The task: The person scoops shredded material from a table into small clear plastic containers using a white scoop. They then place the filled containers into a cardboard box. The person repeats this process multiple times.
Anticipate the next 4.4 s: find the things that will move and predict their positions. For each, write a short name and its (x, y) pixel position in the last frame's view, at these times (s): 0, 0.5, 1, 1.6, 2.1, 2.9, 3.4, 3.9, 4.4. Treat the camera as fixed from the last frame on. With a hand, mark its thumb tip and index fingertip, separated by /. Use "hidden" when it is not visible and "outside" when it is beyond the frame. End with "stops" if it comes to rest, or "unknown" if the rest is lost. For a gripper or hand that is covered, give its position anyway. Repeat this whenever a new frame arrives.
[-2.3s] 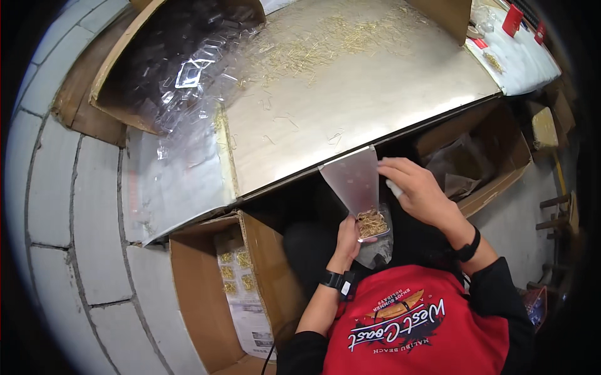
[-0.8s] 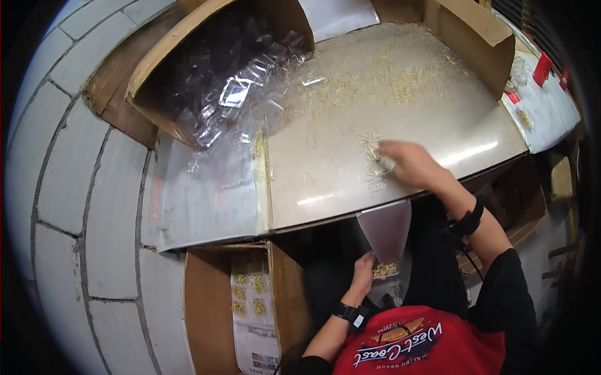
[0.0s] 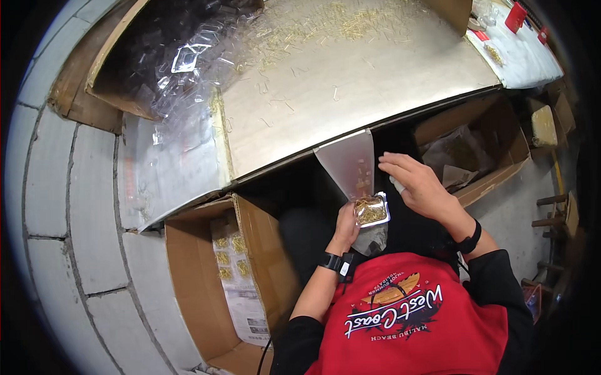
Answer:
clear plastic container of gold pins: (371, 211) (364, 223) (355, 215) (362, 224) (353, 218) (345, 212) (331, 209) (196, 271) (286, 282)
left hand: (355, 199)/(366, 196) (349, 206)/(364, 208) (334, 190)/(355, 192) (339, 201)/(358, 203) (326, 197)/(351, 196) (324, 200)/(341, 193) (301, 196)/(323, 192) (177, 272)/(185, 262) (277, 287)/(278, 284)
right hand: (401, 182)/(383, 166) (382, 207)/(372, 194) (373, 217)/(358, 206) (353, 204)/(350, 200) (361, 220)/(347, 204) (366, 226)/(348, 203) (374, 201)/(370, 168) (385, 185)/(375, 165) (353, 210)/(334, 198)

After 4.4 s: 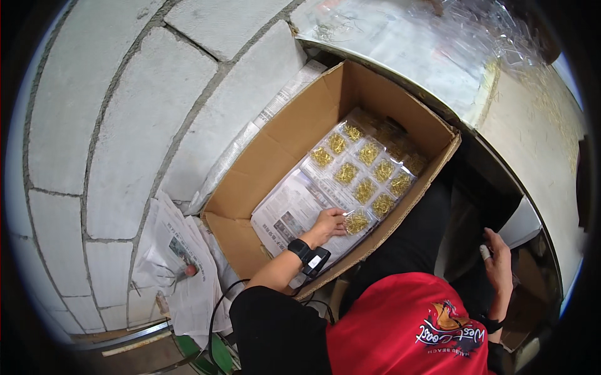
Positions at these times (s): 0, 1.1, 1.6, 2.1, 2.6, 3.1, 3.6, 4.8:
clear plastic container of gold pins: hidden hidden (470, 61) (476, 106) (461, 217) (465, 249) (465, 250) (465, 254)
left hand: (345, 217)/(347, 215) (453, 35)/(446, 35) (473, 71)/(474, 53) (478, 108)/(465, 95) (464, 205)/(463, 197) (474, 227)/(476, 234) (472, 225)/(473, 235) (472, 236)/(473, 244)
right hand: (485, 249)/(487, 228) (548, 196)/(557, 175) (554, 218)/(563, 195) (547, 154)/(560, 152) (560, 197)/(565, 186) (528, 187)/(544, 175) (540, 237)/(546, 223) (487, 272)/(490, 257)

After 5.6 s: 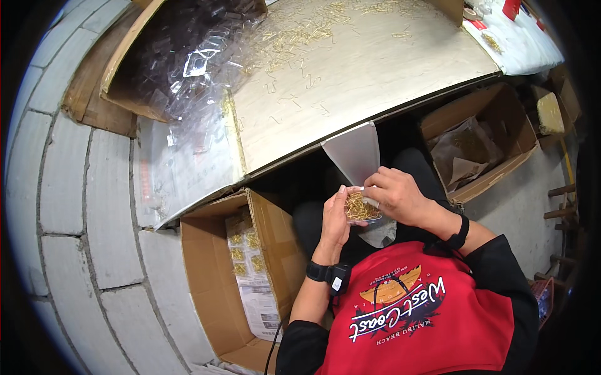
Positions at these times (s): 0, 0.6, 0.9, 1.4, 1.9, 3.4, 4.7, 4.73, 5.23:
clear plastic container of gold pins: (362, 207) (370, 214) (366, 210) (355, 202) (347, 204) (349, 199) (339, 214) (341, 213) (364, 201)
left hand: (341, 186)/(361, 189) (347, 190)/(369, 196) (343, 188)/(363, 192) (336, 190)/(351, 186) (328, 192)/(340, 186) (352, 200)/(344, 188) (331, 214)/(335, 206) (331, 212)/(338, 206) (349, 189)/(364, 188)
right hand: (374, 201)/(369, 193) (365, 196)/(362, 190) (365, 193)/(365, 188) (369, 188)/(357, 173) (363, 217)/(345, 195) (376, 197)/(364, 184) (329, 97)/(316, 81) (320, 99)/(307, 84) (335, 117)/(319, 110)

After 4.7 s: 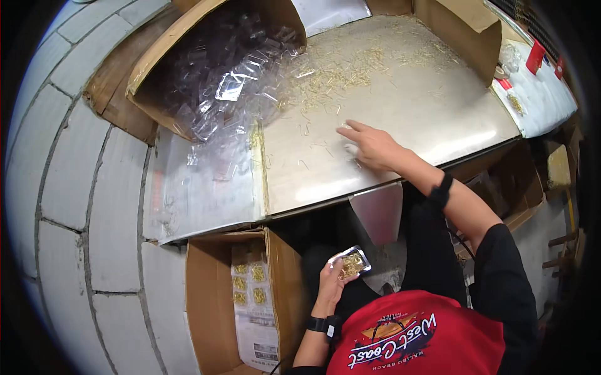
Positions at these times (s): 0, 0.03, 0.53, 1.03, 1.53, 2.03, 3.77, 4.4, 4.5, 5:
clear plastic container of gold pins: (351, 263) (353, 263) (375, 253) (383, 251) (382, 266) (369, 266) (275, 316) (275, 316) hidden hidden
clear plastic container of gold pins: hidden hidden hidden hidden hidden hidden hidden (230, 168) (225, 173) (313, 208)
left hand: (341, 261)/(346, 254) (341, 259)/(349, 253) (361, 239)/(375, 239) (370, 233)/(382, 232) (369, 248)/(382, 251) (353, 248)/(366, 243) (225, 284)/(227, 283) (244, 170)/(222, 169) (238, 176)/(215, 171) (280, 202)/(303, 183)
right hand: (359, 150)/(348, 132) (349, 151)/(339, 133) (363, 172)/(348, 162) (376, 210)/(363, 194) (421, 245)/(412, 234) (387, 264)/(376, 248) (341, 124)/(331, 106) (365, 140)/(349, 124) (373, 129)/(362, 108) (370, 143)/(370, 119)

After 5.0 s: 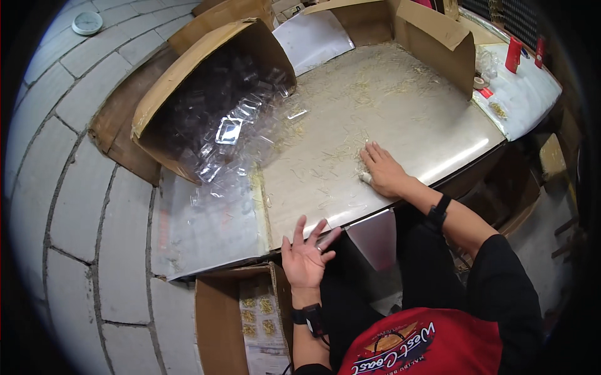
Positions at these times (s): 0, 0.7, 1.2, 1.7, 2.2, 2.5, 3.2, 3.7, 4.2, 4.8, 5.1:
clear plastic container of gold pins: (315, 240) (388, 278) (387, 272) (385, 278) (384, 277) (388, 276) (388, 277) (377, 285) (383, 280) (373, 282) (376, 276)
left hand: (284, 236)/(304, 217) (373, 266)/(381, 258) (368, 262)/(384, 258) (368, 266)/(384, 265) (374, 269)/(380, 263) (379, 265)/(384, 262) (372, 265)/(387, 263) (358, 269)/(374, 268) (363, 264)/(382, 264) (357, 265)/(373, 260) (357, 266)/(371, 261)
right hand: (365, 174)/(362, 151) (358, 206)/(351, 186) (411, 248)/(403, 239) (391, 285)/(378, 279) (326, 182)/(317, 170) (373, 191)/(362, 173) (413, 254)/(405, 246) (382, 272)/(375, 263) (383, 268)/(380, 264) (386, 284)/(371, 272) (387, 289)/(369, 274)

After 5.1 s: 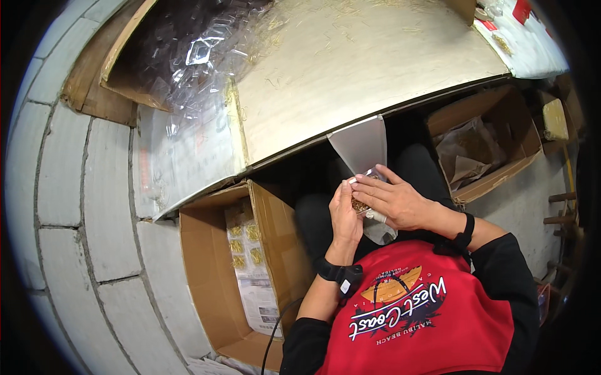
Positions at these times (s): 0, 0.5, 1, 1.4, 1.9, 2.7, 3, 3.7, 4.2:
clear plastic container of gold pins: (364, 195) (358, 197) (354, 189) (354, 196) (353, 194) (359, 195) (358, 194) (230, 268) (274, 273)
left hand: (342, 182)/(359, 178) (341, 183)/(350, 179) (349, 202)/(345, 177) (343, 194)/(347, 179) (332, 189)/(342, 181) (364, 205)/(352, 182) (351, 195)/(352, 181) (217, 275)/(223, 267) (266, 279)/(268, 276)
right hand: (377, 212)/(356, 192) (379, 209)/(360, 192) (392, 186)/(382, 172) (378, 209)/(361, 184) (377, 193)/(366, 170) (377, 184)/(372, 173) (377, 180)/(367, 158) (341, 187)/(314, 175) (346, 198)/(323, 189)

